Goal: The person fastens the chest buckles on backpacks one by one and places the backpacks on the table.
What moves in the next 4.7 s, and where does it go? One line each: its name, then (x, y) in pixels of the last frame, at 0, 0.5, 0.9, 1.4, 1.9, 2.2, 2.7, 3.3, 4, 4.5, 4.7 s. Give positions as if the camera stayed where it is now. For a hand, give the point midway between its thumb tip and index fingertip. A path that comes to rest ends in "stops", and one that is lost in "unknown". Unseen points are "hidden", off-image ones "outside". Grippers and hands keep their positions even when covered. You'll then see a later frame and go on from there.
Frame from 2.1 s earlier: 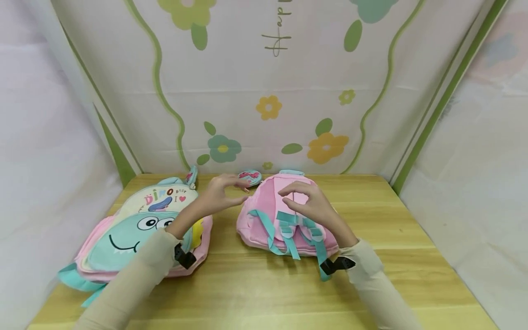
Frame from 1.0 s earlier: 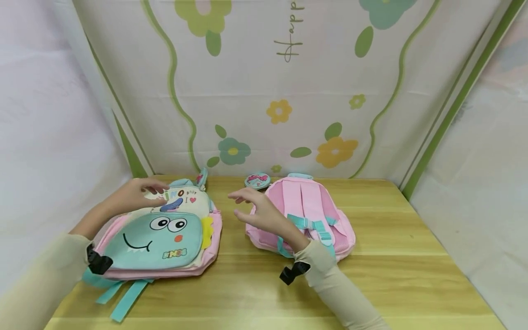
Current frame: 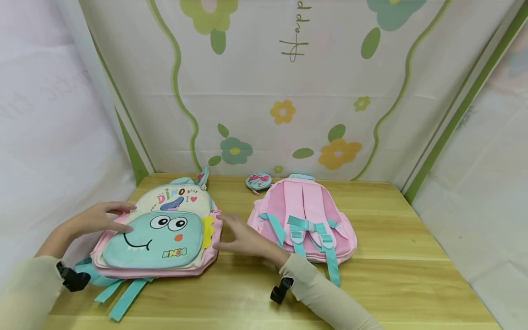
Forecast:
pink backpack with teal dinosaur pocket: (160, 231) (160, 231) (160, 232) (160, 231) (160, 231) (162, 230) (171, 226) (188, 224) (202, 219) (216, 212) (218, 211)
left hand: (130, 218) (127, 221) (125, 222) (127, 223) (127, 224) (128, 227) (138, 227) (160, 224) (174, 223) (190, 221) (193, 221)
right hand: (213, 231) (212, 238) (212, 238) (213, 237) (212, 236) (212, 233) (217, 218) (232, 203) (240, 191) (240, 175) (237, 172)

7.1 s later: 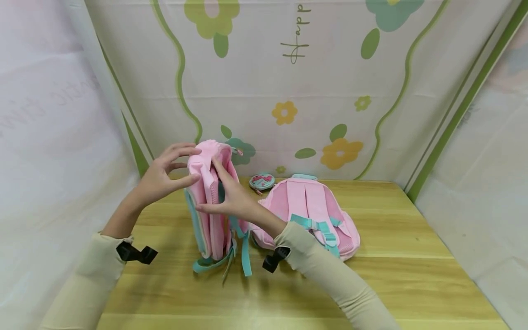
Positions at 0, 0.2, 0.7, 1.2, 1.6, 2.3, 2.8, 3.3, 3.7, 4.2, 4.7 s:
pink backpack with teal dinosaur pocket: (214, 202) (210, 201) (205, 200) (203, 200) (198, 200) (192, 198) (188, 198) (183, 198) (181, 199) (179, 201) (174, 205)
left hand: (196, 165) (190, 166) (186, 170) (183, 171) (175, 172) (164, 171) (156, 171) (148, 173) (143, 176) (136, 182) (125, 189)
right hand: (202, 180) (199, 186) (196, 196) (199, 203) (205, 210) (213, 217) (212, 221) (209, 223) (209, 228) (205, 235) (206, 235)

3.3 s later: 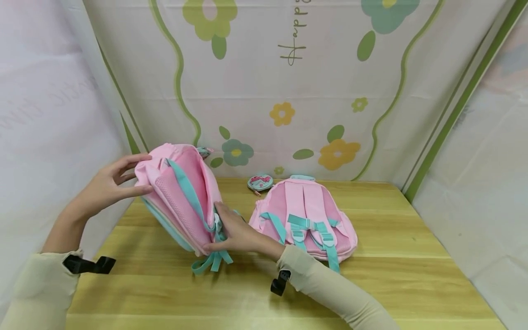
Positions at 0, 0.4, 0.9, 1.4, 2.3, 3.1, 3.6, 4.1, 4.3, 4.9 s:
pink backpack with teal dinosaur pocket: (182, 198) (179, 199) (177, 202) (172, 205) (175, 206) (184, 207) (195, 211) (196, 214) stops
left hand: (146, 173) (142, 176) (134, 183) (123, 189) (124, 198) (134, 208) (146, 214) (148, 223) (150, 226) (152, 232)
right hand: (208, 224) (207, 228) (204, 235) (205, 235) (207, 236) (217, 236) (223, 236) unknown

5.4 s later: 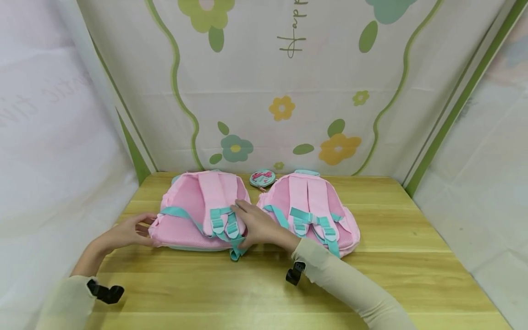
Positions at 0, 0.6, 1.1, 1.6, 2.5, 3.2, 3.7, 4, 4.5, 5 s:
left hand: (156, 232) (157, 233) (156, 231) (157, 216) (219, 211) (227, 215) (233, 214) (232, 214) (226, 218) (221, 220)

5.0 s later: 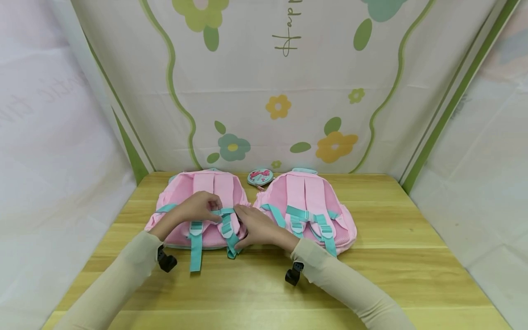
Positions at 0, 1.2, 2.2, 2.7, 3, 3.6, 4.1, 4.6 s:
left hand: (218, 219) (197, 212) (187, 220) (187, 221) (187, 220) (192, 213) stops

